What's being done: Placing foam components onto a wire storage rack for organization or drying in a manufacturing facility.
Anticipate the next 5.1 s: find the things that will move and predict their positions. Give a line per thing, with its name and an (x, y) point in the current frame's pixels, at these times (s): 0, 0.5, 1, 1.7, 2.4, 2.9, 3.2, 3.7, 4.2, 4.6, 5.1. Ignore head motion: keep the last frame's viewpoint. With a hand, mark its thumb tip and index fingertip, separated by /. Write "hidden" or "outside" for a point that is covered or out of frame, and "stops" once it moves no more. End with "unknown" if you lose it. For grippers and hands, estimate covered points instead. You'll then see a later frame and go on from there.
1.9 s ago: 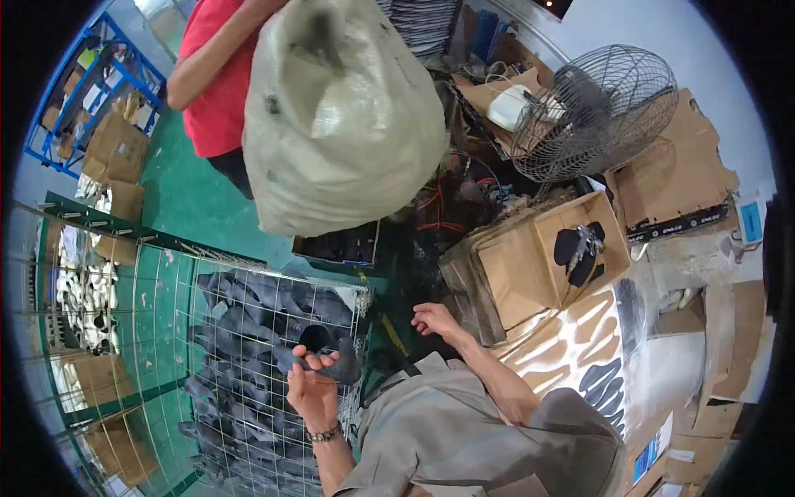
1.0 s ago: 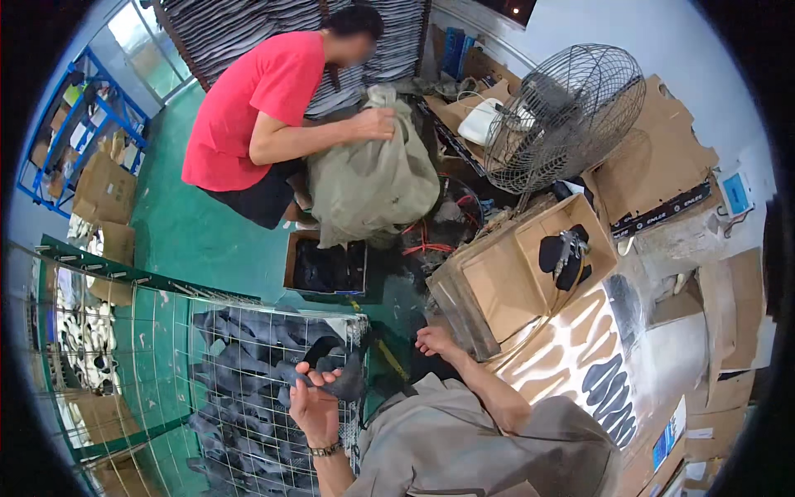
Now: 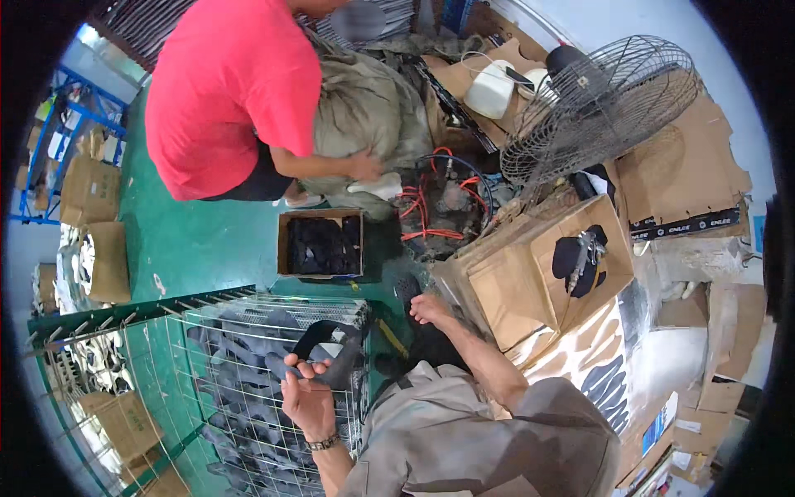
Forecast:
dark gray split foam pad: (328, 352) (341, 331) (353, 331) (362, 310) (367, 337) (380, 313) (385, 316) (383, 305) (374, 319) (358, 350) (341, 392)
white foam bicycle saddle: (378, 188) (378, 188) (374, 184) (357, 245) (505, 294) (508, 288) stops
left hand: (286, 374)/(292, 356) (317, 359)/(324, 346) (354, 340)/(362, 334) (352, 335)/(361, 324) (365, 357)/(373, 341) (391, 329)/(396, 320) (402, 327)/(406, 323) (398, 317)/(400, 319) (382, 325)/(386, 323) (377, 376)/(373, 368) (325, 435)/(330, 401)
right hand: (411, 304)/(410, 303) (395, 256)/(395, 252) (386, 182)/(388, 176) (379, 232)/(378, 229) (532, 316)/(530, 305) (434, 295)/(437, 273) (390, 302)/(382, 307) (396, 304)/(384, 299) (395, 319)/(383, 308) (367, 348)/(367, 345) (360, 343)/(358, 345)

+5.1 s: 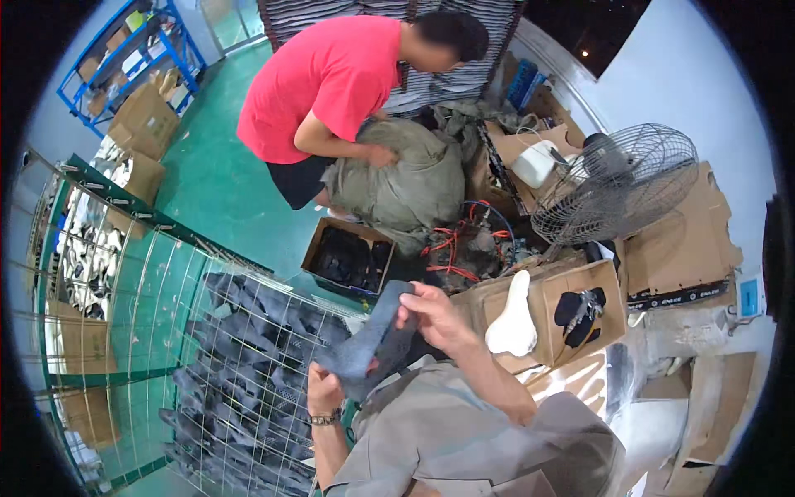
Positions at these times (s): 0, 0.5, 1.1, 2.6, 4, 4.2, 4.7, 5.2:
dark gray split foam pad: (370, 338) (354, 339) (346, 349) (374, 281) (326, 336) (324, 335) (336, 320) (340, 314)
left hand: (338, 376)/(351, 350) (310, 377)/(346, 362) (310, 384)/(344, 370) (342, 294)/(363, 290) (300, 355)/(317, 345) (297, 352)/(316, 345) (314, 335)/(334, 326) (318, 327)/(336, 320)
right hand: (404, 295)/(400, 299) (401, 304)/(396, 312) (392, 312)/(387, 323) (418, 266)/(403, 272) (379, 309)/(376, 310) (390, 302)/(387, 304) (388, 305)/(385, 308) (370, 304)/(354, 297)

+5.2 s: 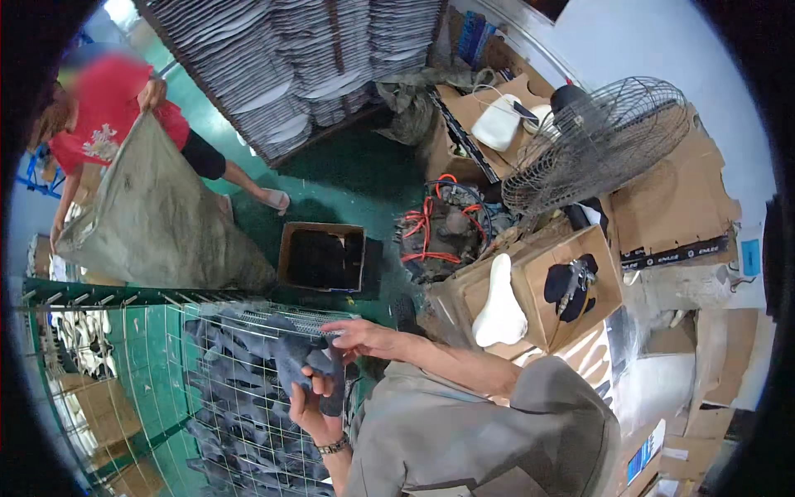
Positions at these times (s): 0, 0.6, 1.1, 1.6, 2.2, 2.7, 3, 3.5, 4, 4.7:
dark gray split foam pad: (309, 359) (319, 336) (313, 316) (317, 309) (331, 312) (319, 347) (313, 353) (322, 342) (314, 338) (315, 337)
left hand: (290, 382)/(305, 370) (294, 357)/(308, 348) (292, 342)/(307, 333) (307, 332)/(323, 322) (307, 338)/(320, 331) (300, 365)/(313, 357) (296, 375)/(310, 366) (303, 361)/(317, 353) (296, 356)/(311, 347) (295, 354)/(310, 346)
right hand: (336, 341)/(322, 330) (345, 333)/(329, 316) (468, 203)/(469, 209) (481, 213)/(479, 215) (466, 219)/(486, 209) (424, 260)/(430, 243) (408, 275)/(413, 260) (407, 278)/(414, 265) (394, 251)/(401, 237) (405, 313)/(405, 309)

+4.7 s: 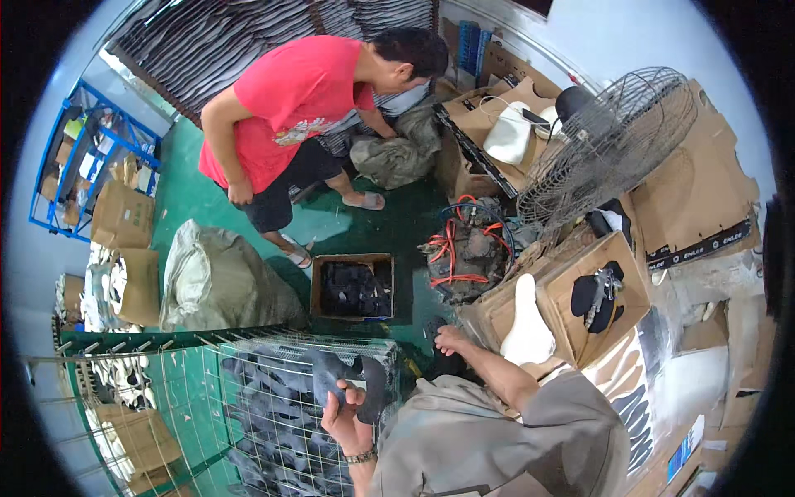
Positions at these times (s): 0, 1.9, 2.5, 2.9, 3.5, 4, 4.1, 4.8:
dark gray split foam pad: (344, 376) (345, 372) (342, 378) (336, 391) (329, 390) (304, 404) (312, 410) (317, 449)
left hand: (326, 393)/(340, 385) (323, 392)/(336, 385) (321, 399)/(333, 392) (316, 403)/(327, 395) (324, 401)/(336, 389) (296, 422)/(305, 408) (300, 426)/(306, 412) (301, 463)/(304, 448)
right hand: (436, 339)/(437, 335) (486, 261)/(495, 247) (424, 340)/(426, 326) (418, 355)/(418, 343) (409, 346)/(407, 338) (335, 399)/(330, 400) (337, 402)/(331, 398) (331, 435)/(327, 425)

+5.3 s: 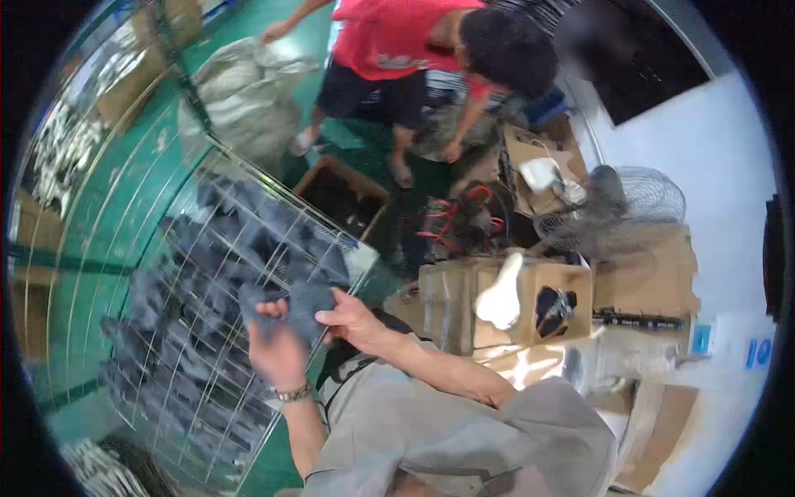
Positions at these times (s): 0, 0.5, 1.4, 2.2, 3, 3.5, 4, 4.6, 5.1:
dark gray split foam pad: (289, 309) (336, 284) (361, 266) (309, 272) (292, 288) (268, 297) (234, 289) (181, 226) (181, 235)
left hand: (250, 321)/(262, 304) (304, 302)/(316, 287) (333, 279)/(345, 264) (281, 298)/(286, 279) (251, 314)/(257, 293) (225, 328)/(232, 301) (200, 304)/(202, 286) (173, 247)/(171, 238) (173, 255)/(159, 258)
right hand: (322, 313)/(316, 294) (374, 290)/(362, 274) (399, 272)/(389, 258) (334, 283)/(331, 277) (312, 283)/(309, 265) (284, 286)/(278, 263) (245, 267)/(242, 256) (197, 213)/(192, 207) (191, 227)/(195, 222)

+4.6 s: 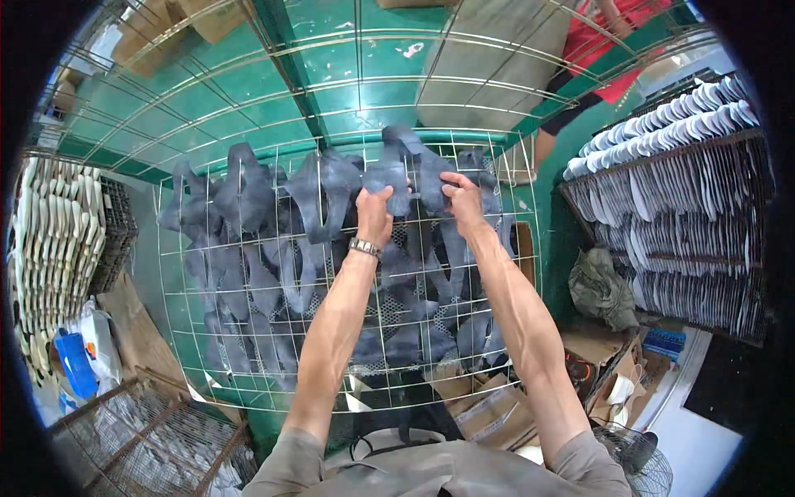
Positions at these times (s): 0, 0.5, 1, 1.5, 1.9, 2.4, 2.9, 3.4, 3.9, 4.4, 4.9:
left hand: (389, 186)/(394, 175) (378, 190)/(359, 173) (386, 192)/(355, 172) (380, 146)/(371, 144) (387, 130)/(377, 132) (396, 121)/(386, 111) (423, 223)/(426, 203) (452, 386)/(446, 343) (442, 388)/(446, 350) (427, 391)/(431, 360) (430, 373)/(435, 339)
right hand: (442, 187)/(440, 175) (424, 191)/(427, 188) (445, 225)/(459, 198) (479, 380)/(488, 363) (476, 402)/(483, 391) (468, 403)/(473, 393) (468, 404)/(472, 395) (461, 438)/(466, 429) (452, 462)/(457, 455) (435, 473)/(439, 466) (435, 489)/(440, 484)

